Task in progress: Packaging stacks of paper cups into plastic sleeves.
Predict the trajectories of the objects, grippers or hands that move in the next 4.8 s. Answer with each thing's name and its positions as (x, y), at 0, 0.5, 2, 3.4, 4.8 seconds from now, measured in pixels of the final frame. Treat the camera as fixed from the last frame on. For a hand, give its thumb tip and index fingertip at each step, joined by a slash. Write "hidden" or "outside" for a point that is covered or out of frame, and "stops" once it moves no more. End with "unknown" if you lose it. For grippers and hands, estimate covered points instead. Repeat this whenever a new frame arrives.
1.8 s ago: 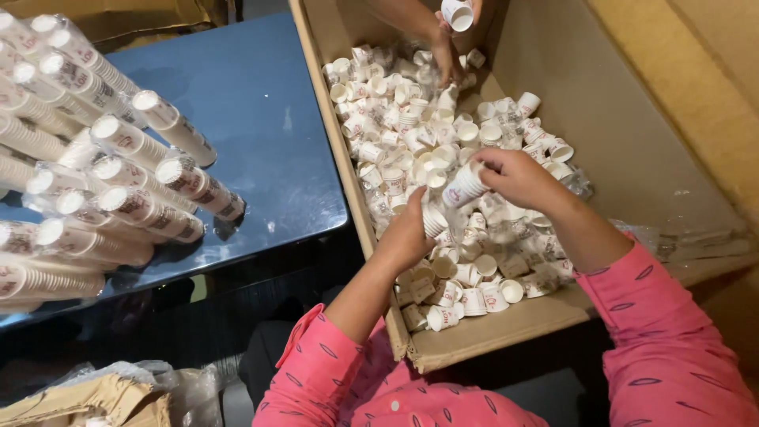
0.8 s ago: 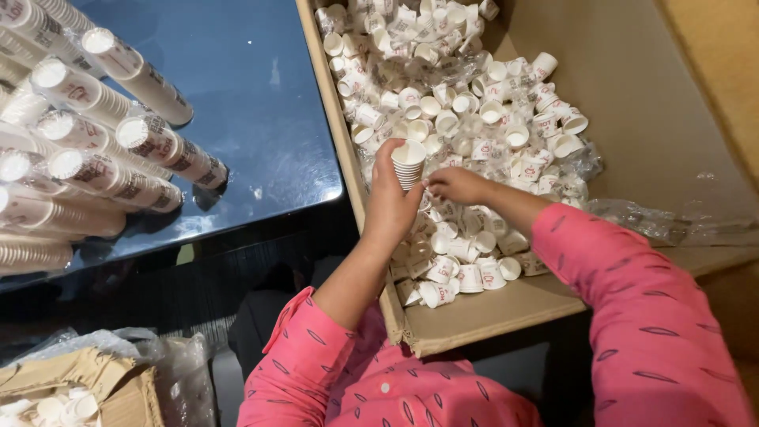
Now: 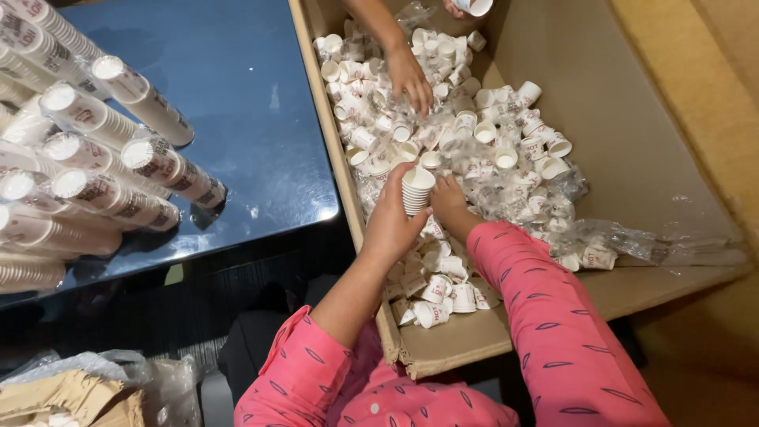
stack of white paper cups: (416, 192) (425, 202) (423, 198) (443, 204) (441, 205)
bunch of paper cups: hidden hidden hidden (525, 160) (458, 167)
left hand: (429, 212)/(409, 163) (438, 221)/(424, 173) (445, 228)/(414, 171) (446, 232)/(437, 183) (447, 229)/(432, 181)
right hand: (445, 203)/(446, 187) (469, 214)/(465, 186) (429, 255)/(410, 245) (532, 153)/(510, 137) (470, 183)/(471, 171)

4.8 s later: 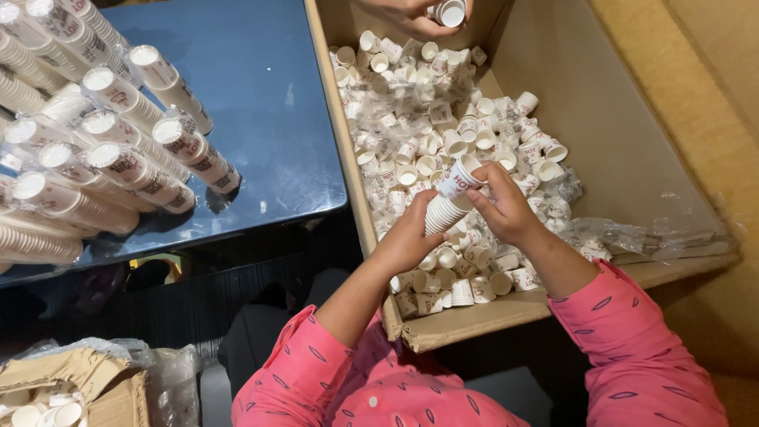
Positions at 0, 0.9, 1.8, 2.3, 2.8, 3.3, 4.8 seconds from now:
stack of white paper cups: (442, 213) (434, 199) (446, 211) (436, 199) (446, 204) (446, 187) (523, 148)
left hand: (447, 237)/(434, 191) (438, 226)/(417, 186) (445, 240)/(433, 193) (443, 233)/(424, 189) (447, 233)/(428, 194) (441, 226)/(422, 189) (489, 129)/(494, 133)
right hand: (470, 193)/(471, 182) (445, 270)/(443, 264) (461, 183)/(441, 176) (464, 248)/(465, 247) (510, 161)/(503, 163) (463, 249)/(455, 243) (525, 162)/(571, 102)

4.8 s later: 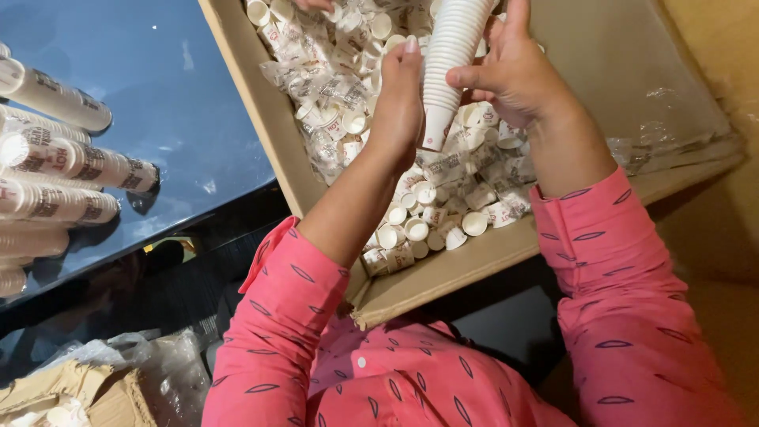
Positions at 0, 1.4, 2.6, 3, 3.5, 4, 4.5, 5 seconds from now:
stack of white paper cups: (451, 59) (271, 99) outside outside outside outside outside outside
clear printed plastic sleeve: hidden (139, 319) outside outside outside outside outside outside
left hand: (403, 46)/(419, 46) (259, 286)/(238, 280) (155, 395)/(134, 391) (142, 385)/(131, 383) (128, 394)/(113, 395) (149, 387)/(139, 388) (178, 345)/(157, 349) (187, 339)/(193, 293)
right hand: (451, 79)/outside (346, 37)/outside (166, 349)/(131, 228) (191, 347)/(158, 263) (211, 349)/(164, 355) (205, 347)/(181, 352) (208, 338)/(200, 335) (184, 308)/(170, 304)

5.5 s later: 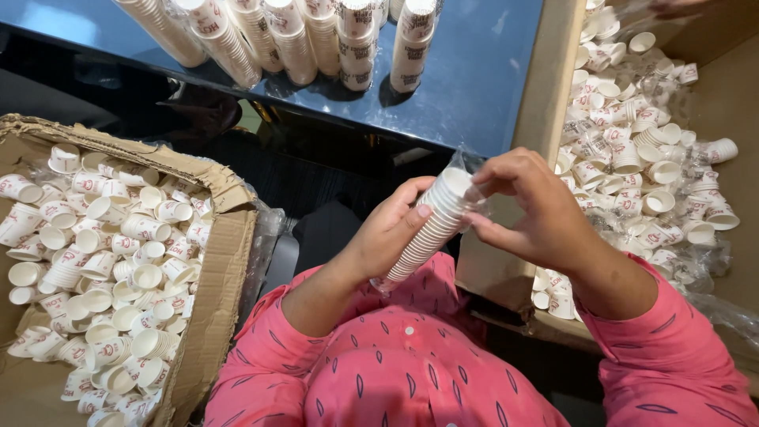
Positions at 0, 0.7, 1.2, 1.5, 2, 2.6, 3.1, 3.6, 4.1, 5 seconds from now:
stack of white paper cups: (429, 225) (428, 242) (431, 238) (429, 252) (324, 111) (370, 64) stops
clear printed plastic sleeve: (429, 225) (433, 236) (431, 238) (429, 252) (326, 114) (370, 64) stops
left hand: (428, 202)/(448, 187) (435, 221)/(441, 217) (430, 179)/(439, 172) (427, 180)/(448, 193) (356, 126)/(314, 105) (322, 117)/(288, 105) (605, 252)/(616, 225) (579, 246)/(600, 201) (589, 236)/(607, 198) (596, 237)/(607, 195)
right hand: (468, 224)/(477, 183) (446, 261)/(448, 233) (472, 211)/(469, 181) (446, 233)/(436, 194) (447, 221)/(441, 174) (562, 180)/(561, 150) (513, 257)/(508, 230) (588, 236)/(566, 211) (527, 242)/(528, 224) (503, 239)/(507, 213)

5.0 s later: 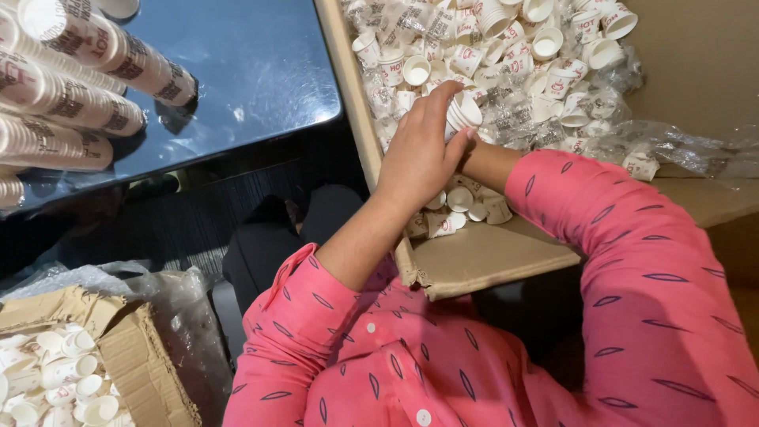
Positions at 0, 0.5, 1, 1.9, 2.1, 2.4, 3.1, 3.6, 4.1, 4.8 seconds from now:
stack of white paper cups: (461, 114) (462, 110) (461, 107) (458, 109) (456, 109) (457, 111) (458, 109) (463, 133) (462, 126) (460, 128)
left hand: (470, 134)/(454, 83) (471, 128)/(448, 82) (471, 125)/(447, 78) (469, 126)/(442, 82) (467, 126)/(440, 84) (468, 128)/(442, 86) (468, 126)/(443, 82) (474, 154)/(451, 104) (466, 159)/(456, 88) (467, 162)/(454, 91)
right hand: (417, 162)/(406, 133) (423, 159)/(411, 127) (439, 145)/(421, 118) (464, 132)/(439, 103) (466, 131)/(441, 101) (466, 132)/(441, 103) (464, 128)/(434, 100) (543, 38)/(551, 31) (458, 168)/(444, 147) (436, 145)/(427, 135)

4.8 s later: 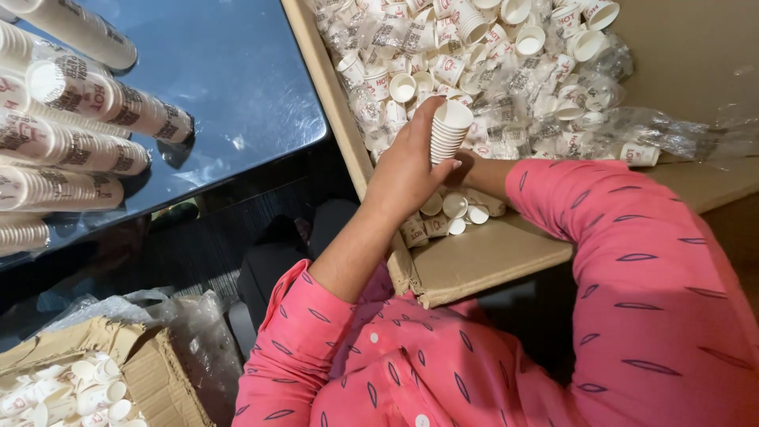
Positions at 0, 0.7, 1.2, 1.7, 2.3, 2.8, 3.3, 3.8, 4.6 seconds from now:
stack of white paper cups: (447, 133) (453, 133) (451, 145) (465, 143) (467, 143) (469, 148) (464, 132) (461, 125) (452, 116)
left hand: (458, 165)/(437, 97) (460, 168)/(442, 98) (431, 172)/(445, 110) (429, 172)/(446, 129) (438, 181)/(446, 128) (443, 184)/(448, 131) (438, 172)/(439, 117) (434, 166)/(436, 110) (436, 156)/(429, 102)
right hand: (433, 150)/(422, 141) (444, 139)/(433, 136) (522, 98)/(497, 98) (504, 117)/(489, 131) (568, 148)/(582, 146) (520, 172)/(531, 164) (489, 198)/(477, 188) (448, 228)/(429, 223) (491, 153)/(466, 163)

